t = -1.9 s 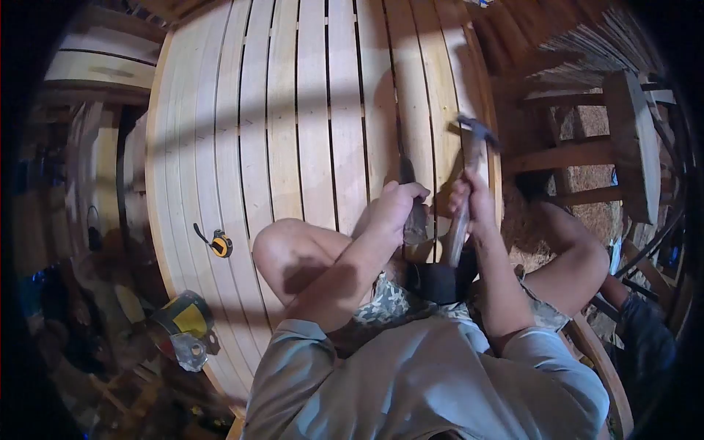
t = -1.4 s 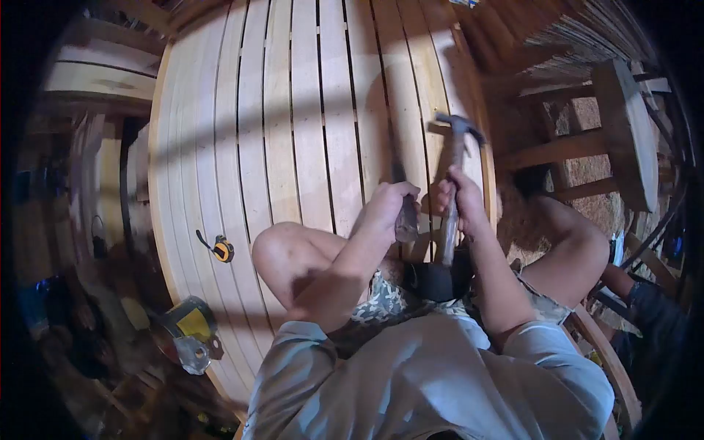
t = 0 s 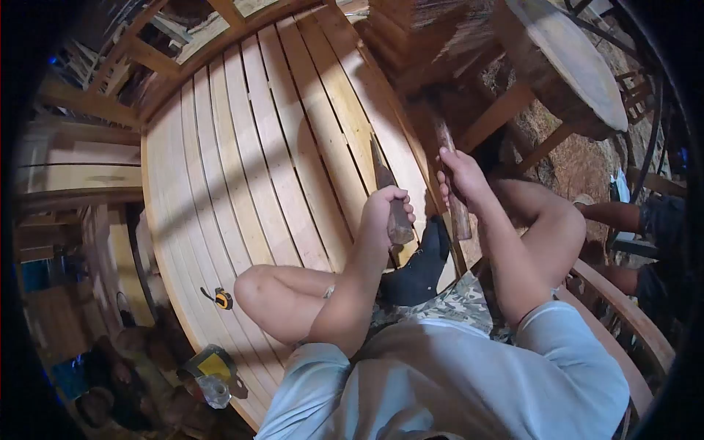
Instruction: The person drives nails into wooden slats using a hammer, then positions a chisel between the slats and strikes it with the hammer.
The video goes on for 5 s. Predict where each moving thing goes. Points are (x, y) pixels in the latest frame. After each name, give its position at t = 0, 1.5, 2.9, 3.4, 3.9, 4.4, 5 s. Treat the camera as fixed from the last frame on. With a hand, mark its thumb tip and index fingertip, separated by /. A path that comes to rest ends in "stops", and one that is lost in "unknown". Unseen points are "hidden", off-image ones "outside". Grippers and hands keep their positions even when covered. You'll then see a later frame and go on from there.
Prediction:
claw hammer with wooden handle: (445, 148) (393, 189) (433, 144) (377, 195) (359, 205) (373, 216) (370, 220)
chisel with dark handle: (385, 181) (357, 190) (325, 209) (321, 203) (317, 204) (328, 236) hidden
left hand: (402, 192)/(402, 196) (373, 197)/(373, 201) (339, 213)/(340, 219) (338, 211)/(338, 214) (330, 210)/(333, 214) (333, 239)/(334, 232) (355, 232)/(354, 229)
right hand: (442, 150)/(440, 163) (401, 188)/(398, 201) (432, 148)/(428, 162) (379, 197)/(380, 212) (362, 207)/(364, 226) (371, 245)/(375, 253) (365, 251)/(367, 255)

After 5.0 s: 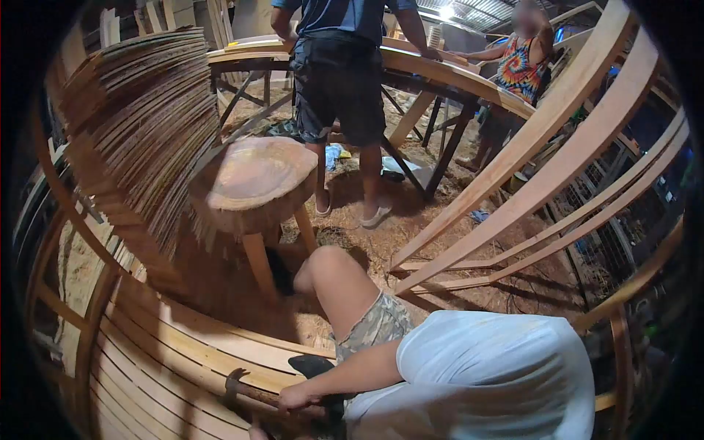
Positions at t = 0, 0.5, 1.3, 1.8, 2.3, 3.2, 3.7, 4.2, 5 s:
claw hammer with wooden handle: (262, 396) (266, 390) (257, 398) (251, 395) (230, 389) (209, 387) (243, 372) (237, 344) (248, 370)
chisel with dark handle: hidden hidden (243, 418) (238, 421) (243, 423) (239, 420) (258, 416) (240, 387) (235, 391)
left hand: (263, 410)/(263, 409) (264, 404)/(265, 404) (266, 424)/(265, 426) (266, 429)/(262, 429) (265, 431)/outside (269, 434)/outside (285, 419)/(281, 423) (268, 387)/(266, 392) (265, 391)/(261, 394)
right hand: (282, 413)/(288, 414) (286, 400)/(297, 402) (263, 401)/(270, 403) (260, 401)/(269, 403) (246, 399)/(252, 396) (218, 393)/(227, 393) (246, 378)/(255, 382) (239, 349)/(249, 356) (249, 369)/(258, 377)

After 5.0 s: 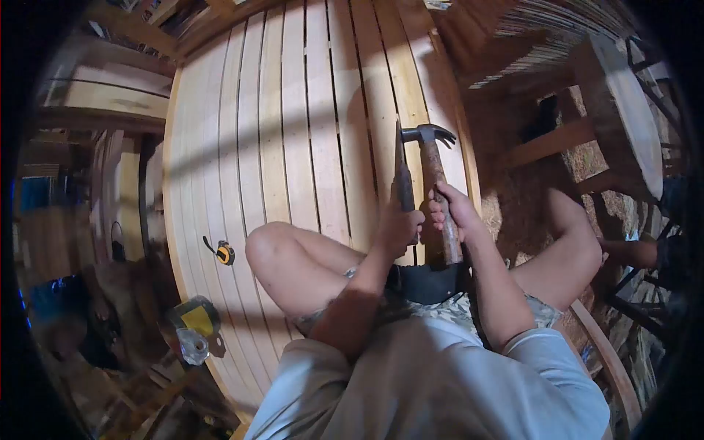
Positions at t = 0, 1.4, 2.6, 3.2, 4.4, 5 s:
claw hammer with wooden handle: (436, 181) (424, 182) (402, 143) (404, 133) (388, 140) (394, 147)
chisel with dark handle: (403, 176) (351, 91) (336, 75) (334, 73) (327, 66) (329, 65)
left hand: (423, 215)/(414, 209) (338, 59)/(319, 61) (338, 35)/(327, 47) (335, 34)/(332, 40) stops
right hand: (438, 182)/(432, 196) (418, 192)/(410, 203) (398, 144)/(396, 160) (398, 138)/(391, 152) (386, 165)/(395, 166) (396, 148)/(390, 163)

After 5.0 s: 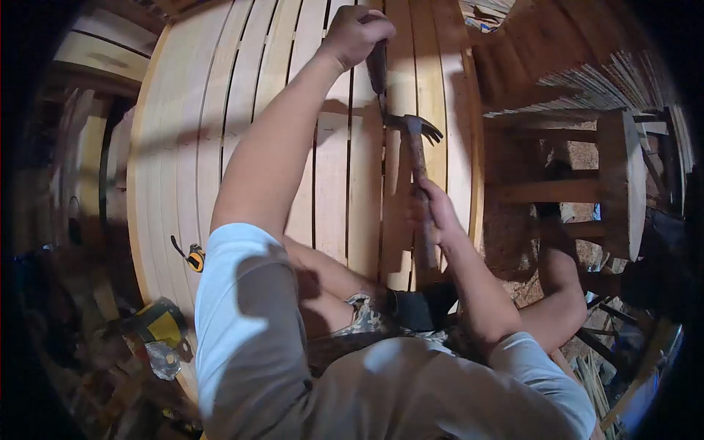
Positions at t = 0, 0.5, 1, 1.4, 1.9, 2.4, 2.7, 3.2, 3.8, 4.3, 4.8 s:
claw hammer with wooden handle: (419, 176) (445, 229) (454, 257) (477, 245) (497, 208) (487, 185) (484, 184) (529, 181) (480, 178) (500, 196) (480, 181)
chisel with dark handle: (377, 68) (377, 101) (463, 96) (490, 109) (495, 110) (489, 101) (488, 99) (409, 28) (394, 67) (479, 101) (488, 101)
left hand: (393, 30)/(391, 35) (369, 74)/(367, 75) (476, 52)/(469, 50) (504, 65)/(496, 63) (508, 76)/(504, 79) (501, 69)/(498, 73) (502, 68)/(499, 71) outside (381, 18)/(384, 22) (481, 61)/(481, 63) (501, 70)/(498, 74)
right hand: (421, 177)/(412, 192) (437, 249)/(440, 254) (447, 275)/(448, 282) (474, 248)/(466, 260) (510, 182)/(497, 188) (493, 177)/(484, 189) (493, 183)/(482, 195) (503, 212)/(504, 201) (477, 198)/(479, 200) (497, 202)/(488, 215) (482, 175)/(470, 186)

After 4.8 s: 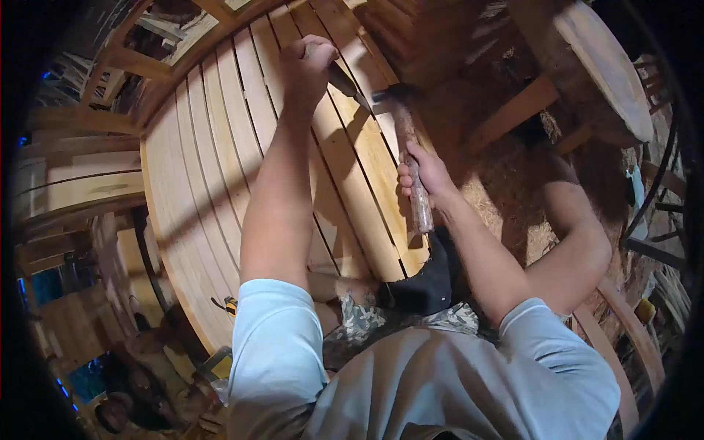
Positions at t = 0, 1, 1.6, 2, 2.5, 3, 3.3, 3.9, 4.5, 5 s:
claw hammer with wooden handle: (408, 148) (400, 149) (394, 160) (393, 213) (411, 210) (381, 170) (373, 178) (363, 169) (362, 184) (397, 186)
chisel with dark handle: (342, 81) (329, 75) (326, 76) (268, 104) (295, 108) (300, 103) (304, 102) (293, 94) (292, 99) (217, 236)
left hand: (330, 48)/(334, 51) (315, 44)/(321, 47) (302, 41)/(307, 44) (230, 83)/(236, 82) (273, 75)/(275, 74) (292, 65)/(295, 67) (301, 61)/(301, 62) (290, 60)/(292, 61) (265, 63)/(271, 65) (185, 275)/(188, 272)
right hand: (407, 142)/(400, 158) (407, 171)/(418, 170) (401, 182)/(413, 182) (403, 242)/(416, 242) (409, 218)/(414, 232) (378, 167)/(375, 182) (370, 190)/(378, 202) (361, 200)/(371, 194) (375, 205)/(388, 206) (394, 189)/(394, 204)

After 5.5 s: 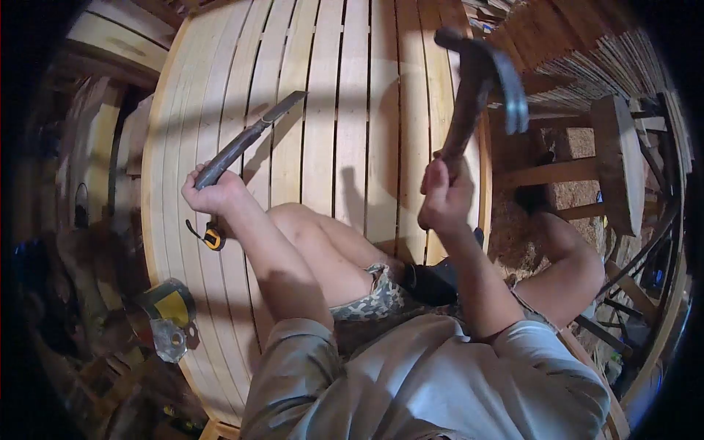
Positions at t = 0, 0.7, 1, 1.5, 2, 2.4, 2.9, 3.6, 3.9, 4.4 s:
claw hammer with wooden handle: (462, 121) (412, 132) (418, 106) (391, 132) (380, 134) (384, 130) (367, 117) (362, 116) (353, 132) (403, 189)
chisel with dark handle: (246, 139) (255, 126) (248, 127) (235, 131) (240, 131) (236, 135) (220, 138) (226, 133) (238, 126) (340, 124)
left hand: (187, 177)/(192, 177) (196, 160)/(199, 159) (193, 164)/(198, 161) (187, 165)/(191, 164) (188, 166)/(192, 164) (186, 177)/(190, 177) (186, 181)/(189, 174) (192, 170)/(194, 164) (196, 160)/(200, 154) (277, 134)/(287, 129)
right hand: (431, 164)/(428, 167) (409, 151)/(416, 158) (390, 157)/(395, 152) (386, 159)/(394, 161) (386, 154)/(393, 159) (385, 148)/(395, 156) (358, 151)/(366, 152) (356, 146)/(365, 147) (361, 150)/(372, 157) (405, 206)/(409, 212)

